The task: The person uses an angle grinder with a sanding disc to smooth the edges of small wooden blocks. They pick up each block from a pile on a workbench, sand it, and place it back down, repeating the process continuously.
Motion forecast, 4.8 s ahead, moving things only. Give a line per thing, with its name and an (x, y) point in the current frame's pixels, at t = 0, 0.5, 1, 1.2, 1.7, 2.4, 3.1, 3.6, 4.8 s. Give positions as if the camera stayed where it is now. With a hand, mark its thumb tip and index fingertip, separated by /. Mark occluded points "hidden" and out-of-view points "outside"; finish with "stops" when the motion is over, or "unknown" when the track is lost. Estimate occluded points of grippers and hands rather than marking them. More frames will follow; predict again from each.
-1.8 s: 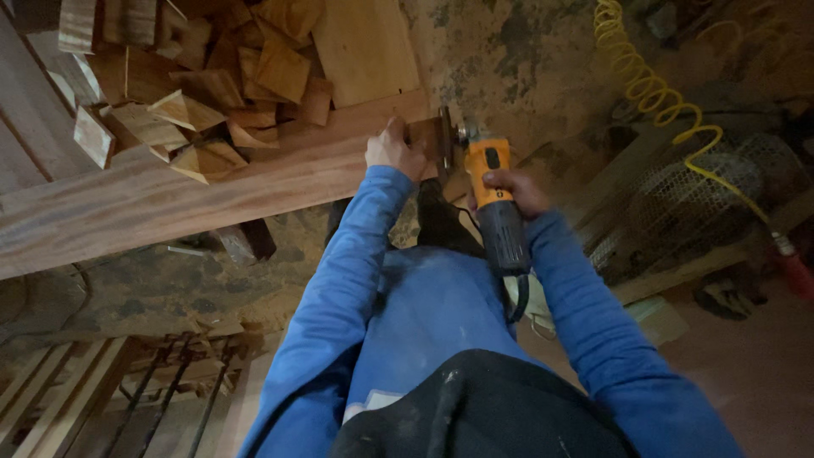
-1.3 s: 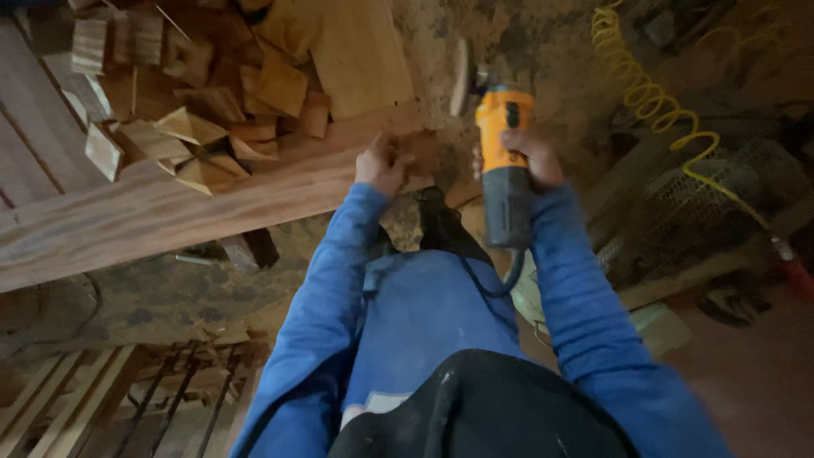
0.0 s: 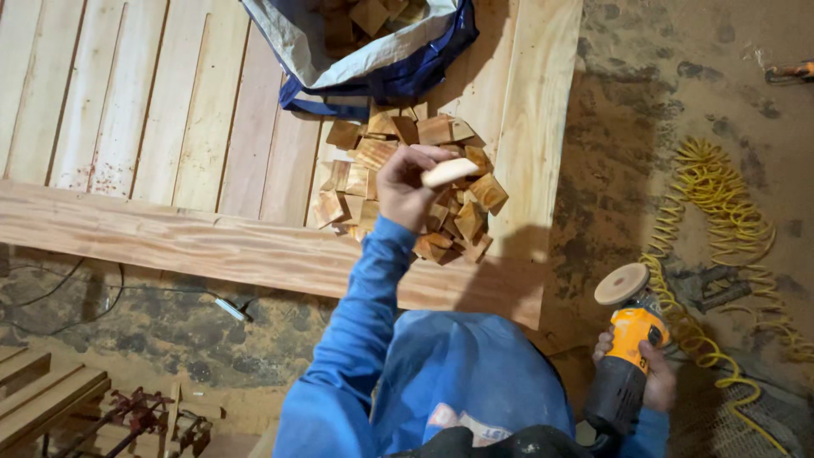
orange angle grinder: (630, 346) (625, 344) (626, 354) (639, 359) (668, 364) (584, 347) (577, 348) (572, 347) (583, 355)
small pyramid-shaped wooden block: (449, 172) (460, 158) hidden hidden hidden hidden hidden hidden hidden
small pyramid-shaped wooden block: hidden hidden hidden hidden (480, 273) (518, 288) (523, 296) stops
left hand: (443, 177)/(431, 165) (441, 164)/(436, 171) (434, 161)/(424, 143) (426, 222)/(427, 199) (478, 263)/(469, 248) (508, 289)/(517, 268) (516, 299)/(528, 278) stops
right hand: (647, 344)/(615, 323) (643, 343)/(612, 322) (646, 356)/(615, 331) (666, 368)/(631, 339) (672, 383)/(654, 343) (564, 358)/(594, 332) (557, 355)/(593, 337) (554, 355)/(597, 336) (561, 361)/(606, 344)

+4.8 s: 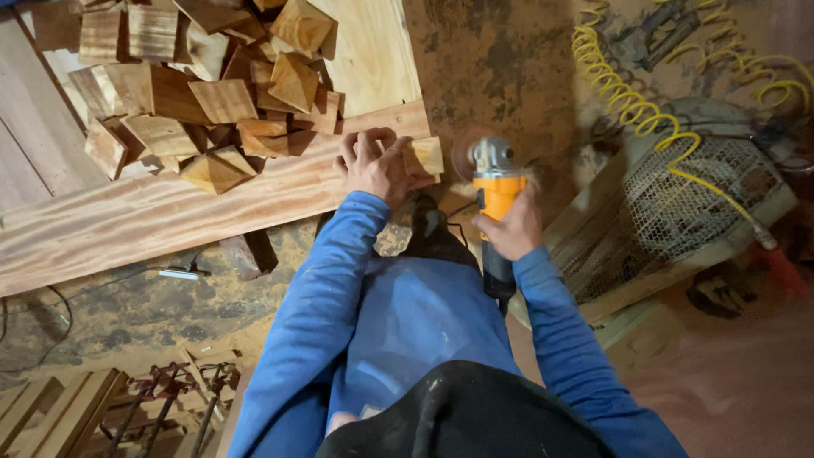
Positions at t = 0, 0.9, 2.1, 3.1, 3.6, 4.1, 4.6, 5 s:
orange angle grinder: (500, 201) (490, 194) (512, 200) (493, 192) (485, 191) (486, 199) (510, 201) (491, 193)
left hand: (403, 174)/(405, 137) (416, 174)/(411, 140) (424, 172)/(389, 125) (414, 178)/(411, 137) (425, 175)/(409, 138) (422, 177)/(412, 138) (425, 177)/(384, 140) (415, 182)/(414, 140)
right hand: (478, 218)/(522, 178) (473, 214)/(505, 170) (491, 214)/(530, 183) (476, 211)/(510, 171) (470, 214)/(513, 170) (471, 217)/(512, 173) (492, 217)/(529, 178) (476, 212)/(512, 170)

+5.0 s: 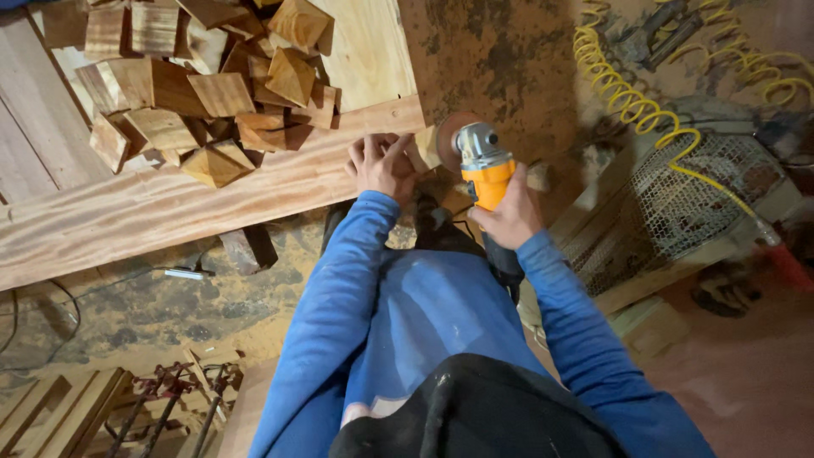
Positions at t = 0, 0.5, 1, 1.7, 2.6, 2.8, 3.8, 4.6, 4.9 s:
orange angle grinder: (488, 188) (490, 186) (489, 185) (488, 196) (514, 216) (508, 221) (495, 192) (505, 220) (500, 211)
left hand: (413, 179)/(411, 137) (413, 177)/(409, 137) (408, 177)/(411, 139) (412, 179)/(413, 138) (430, 177)/(420, 141) (426, 177)/(422, 143) (429, 176)/(423, 150) (428, 183)/(401, 144) (428, 183)/(422, 145)
right hand: (473, 207)/(508, 166) (474, 205)/(514, 162) (471, 202)/(509, 163) (476, 216)/(519, 168) (517, 217)/(498, 201) (511, 220)/(491, 207) (497, 188)/(476, 187) (508, 219)/(489, 216) (503, 211)/(483, 213)

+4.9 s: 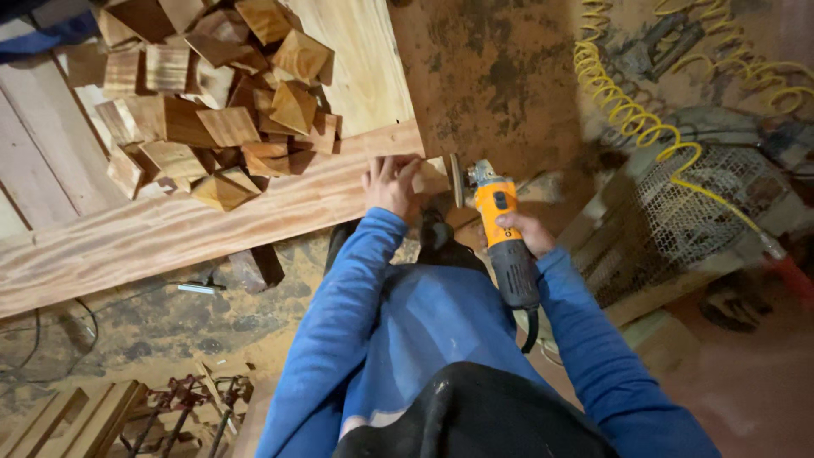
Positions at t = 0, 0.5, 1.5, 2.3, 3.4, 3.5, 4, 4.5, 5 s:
left hand: (427, 198)/(420, 161) (424, 195)/(424, 169) (418, 190)/(419, 157) (424, 194)/(421, 165) (417, 193)/(421, 168) (407, 191)/(412, 158) (421, 198)/(421, 166) stops

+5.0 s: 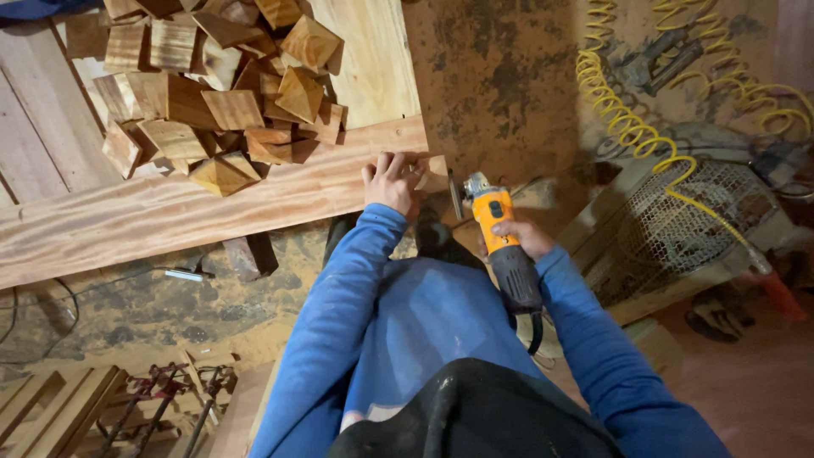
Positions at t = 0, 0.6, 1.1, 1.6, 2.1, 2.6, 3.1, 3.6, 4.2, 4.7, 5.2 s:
orange angle grinder: (497, 232) (540, 226) (536, 220) (554, 170) (551, 199) (530, 220) (530, 240) (512, 234) (492, 242) (492, 233) (488, 234)
small pyramid-shaped wooden block: (431, 173) (402, 153) hidden hidden hidden hidden hidden hidden hidden hidden hidden
small pyramid-shaped wooden block: (232, 109) (232, 109) (232, 109) (232, 109) (232, 109) (331, 135) (420, 158) (418, 158) (442, 182) stops
left hand: (421, 197)/(425, 171) (403, 171)/(390, 161) (203, 123)/(221, 108) outside outside (199, 97)/(186, 62) (393, 191)/(401, 174) (403, 193)/(392, 159) (425, 206)/(413, 161) (426, 209)/(417, 166) (429, 209)/(418, 166)
right hand: (497, 232)/(479, 227) (541, 224)/(520, 220) (540, 214)/(516, 198) (565, 177)/(541, 151) (553, 203)/(546, 158) (527, 240)/(524, 199) (524, 260)/(523, 220) (495, 251)/(503, 224) (471, 254)/(494, 220) (471, 250)/(499, 220) (470, 247)/(495, 221)

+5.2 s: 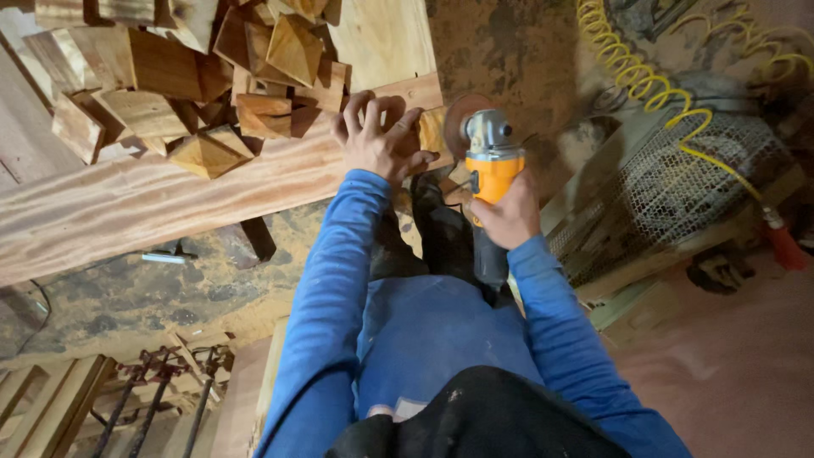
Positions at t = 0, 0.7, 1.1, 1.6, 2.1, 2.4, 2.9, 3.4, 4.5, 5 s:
orange angle grinder: (493, 182) (512, 183) (520, 185) (503, 179) (491, 173) (505, 176) (506, 188) (514, 186) (484, 172) (484, 179)
small pyramid-shaped wooden block: (431, 131) (436, 132) (414, 121) (435, 130) (427, 126) (440, 126) (446, 127) (435, 130) (428, 133) (429, 136)
left hand: (431, 158)/(419, 110) (424, 159)/(417, 108) (413, 153)/(389, 120) (427, 153)/(418, 105) (427, 152)/(420, 106) (429, 153)/(421, 108) (427, 153)/(420, 111) (434, 152)/(397, 93) (429, 158)/(413, 114) (418, 152)/(414, 113)
right hand: (475, 197)/(501, 168) (489, 197)/(510, 173) (495, 200)/(516, 174) (481, 199)/(506, 164) (474, 191)/(502, 157) (484, 191)/(512, 158) (485, 199)/(506, 174) (492, 196)/(519, 168) (467, 193)/(495, 158) (464, 198)/(495, 164)

